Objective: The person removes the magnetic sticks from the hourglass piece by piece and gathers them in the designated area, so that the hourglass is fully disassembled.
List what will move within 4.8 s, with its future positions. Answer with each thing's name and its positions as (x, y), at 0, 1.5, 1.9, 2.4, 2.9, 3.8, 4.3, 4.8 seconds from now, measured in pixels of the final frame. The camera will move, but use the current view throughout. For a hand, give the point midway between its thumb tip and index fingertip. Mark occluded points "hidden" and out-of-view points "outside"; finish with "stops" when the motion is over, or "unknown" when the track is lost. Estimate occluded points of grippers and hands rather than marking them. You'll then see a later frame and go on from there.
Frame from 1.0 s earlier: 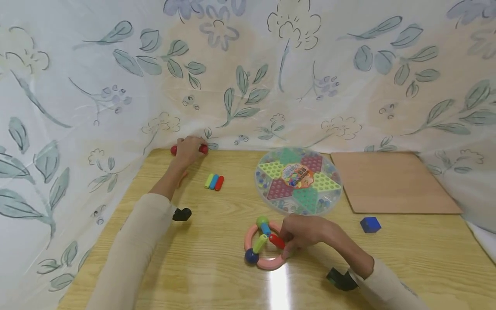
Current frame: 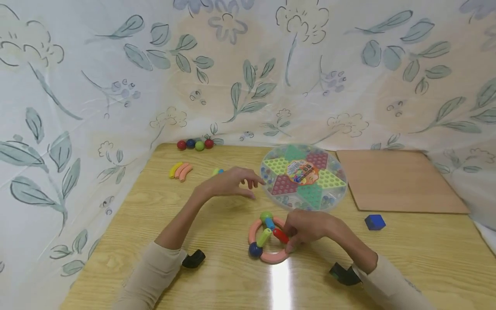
blue magnetic stick: (270, 223) (273, 215) (265, 189) (243, 168) (235, 175) (231, 176) stops
left hand: (260, 190) (273, 223) (268, 198) (246, 170) (236, 177) (229, 180) (237, 184) (257, 236)

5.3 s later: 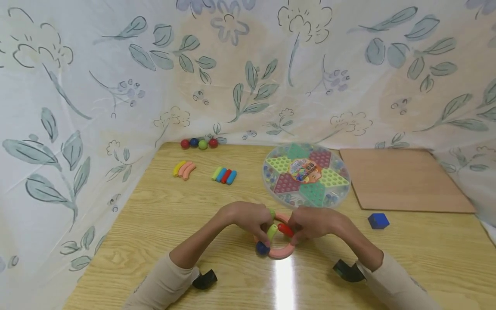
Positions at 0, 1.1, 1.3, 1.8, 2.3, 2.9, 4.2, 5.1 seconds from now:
lime green magnetic stick: (272, 232) (266, 209) (258, 199) (242, 179) (236, 179) (235, 182) hidden (235, 177)
left hand: (265, 243) (261, 217) (252, 204) (239, 186) (236, 181) (239, 182) (258, 191) (283, 235)

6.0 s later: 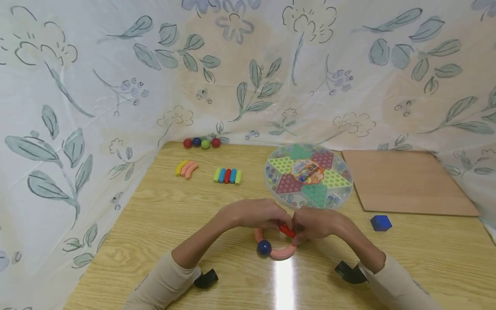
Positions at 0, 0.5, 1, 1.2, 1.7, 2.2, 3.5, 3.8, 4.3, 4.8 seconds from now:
red magnetic stick: (287, 231) (285, 231) (282, 220) (278, 209) (264, 174) (247, 167) (244, 178) stops
left hand: (287, 234) (287, 233) (284, 222) (281, 212) (269, 180) (251, 166) (245, 178) (243, 178) (247, 178) (269, 217)

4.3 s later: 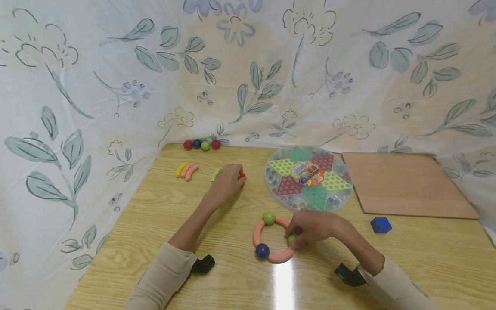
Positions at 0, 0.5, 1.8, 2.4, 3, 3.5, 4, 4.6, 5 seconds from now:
green magnetic ball: (269, 218) (269, 218) (268, 232) (268, 233) (265, 231) (251, 205) (230, 159) (226, 145) (226, 144)
green magnetic ball: (291, 239) (297, 236) hidden hidden hidden hidden hidden (300, 218) (300, 218)
dark blue magnetic ball: (262, 251) (270, 254) (295, 261) (296, 261) (296, 261) (299, 256) (299, 257) (294, 257) (294, 256)
pink curved magnetic stick: (257, 232) (261, 235) (272, 250) (271, 250) (273, 250) (277, 253) (277, 253) (274, 251) (274, 250)
pink curved magnetic stick: (281, 257) (290, 255) hidden hidden hidden hidden (305, 248) stops
pink curved magnetic stick: (283, 222) (284, 221) hidden hidden hidden (273, 224) (277, 221) stops
left hand: (247, 180) (269, 219) (276, 236) (273, 237) (269, 236) (254, 208) (234, 162) (228, 145) (228, 144)
right hand: (290, 248) (294, 244) (277, 243) (278, 247) (279, 246) (283, 234) (297, 235) stops

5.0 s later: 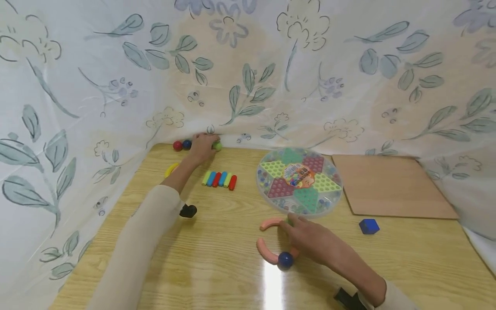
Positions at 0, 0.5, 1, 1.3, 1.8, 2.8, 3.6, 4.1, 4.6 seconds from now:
green magnetic ball: (291, 220) (278, 220) (273, 229) (275, 224) stops
dark blue magnetic ball: (285, 259) (289, 260) (292, 258) (295, 253) (297, 253) (299, 250) stops
pink curved magnetic stick: (266, 253) (268, 264) (272, 266) (277, 263) (279, 263) (281, 261) stops
pink curved magnetic stick: (270, 223) (259, 231) (260, 232) (262, 229) (263, 228) (219, 169) (185, 171) stops
left hand: (219, 145) (258, 202) (261, 235) (264, 236) (262, 234) (220, 174) (184, 172) (182, 171) (192, 176)
right hand: (290, 238) (279, 235) (278, 230) (279, 226) (279, 227) (278, 225) (279, 225) (279, 225) (274, 225)

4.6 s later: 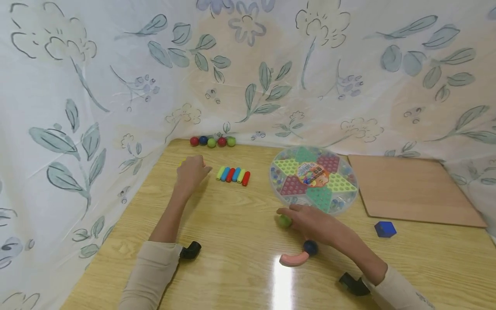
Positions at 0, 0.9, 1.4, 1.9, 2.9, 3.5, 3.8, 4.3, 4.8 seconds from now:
green magnetic ball: (284, 221) (280, 223) (278, 223) (278, 222) (277, 222) (272, 216) (265, 203) (246, 174) (241, 144)
left hand: (208, 171) (283, 228) (282, 228) (282, 228) (282, 226) (277, 220) (270, 206) (249, 175) (244, 145)
right hand: (287, 222) (291, 225) (296, 226) stops

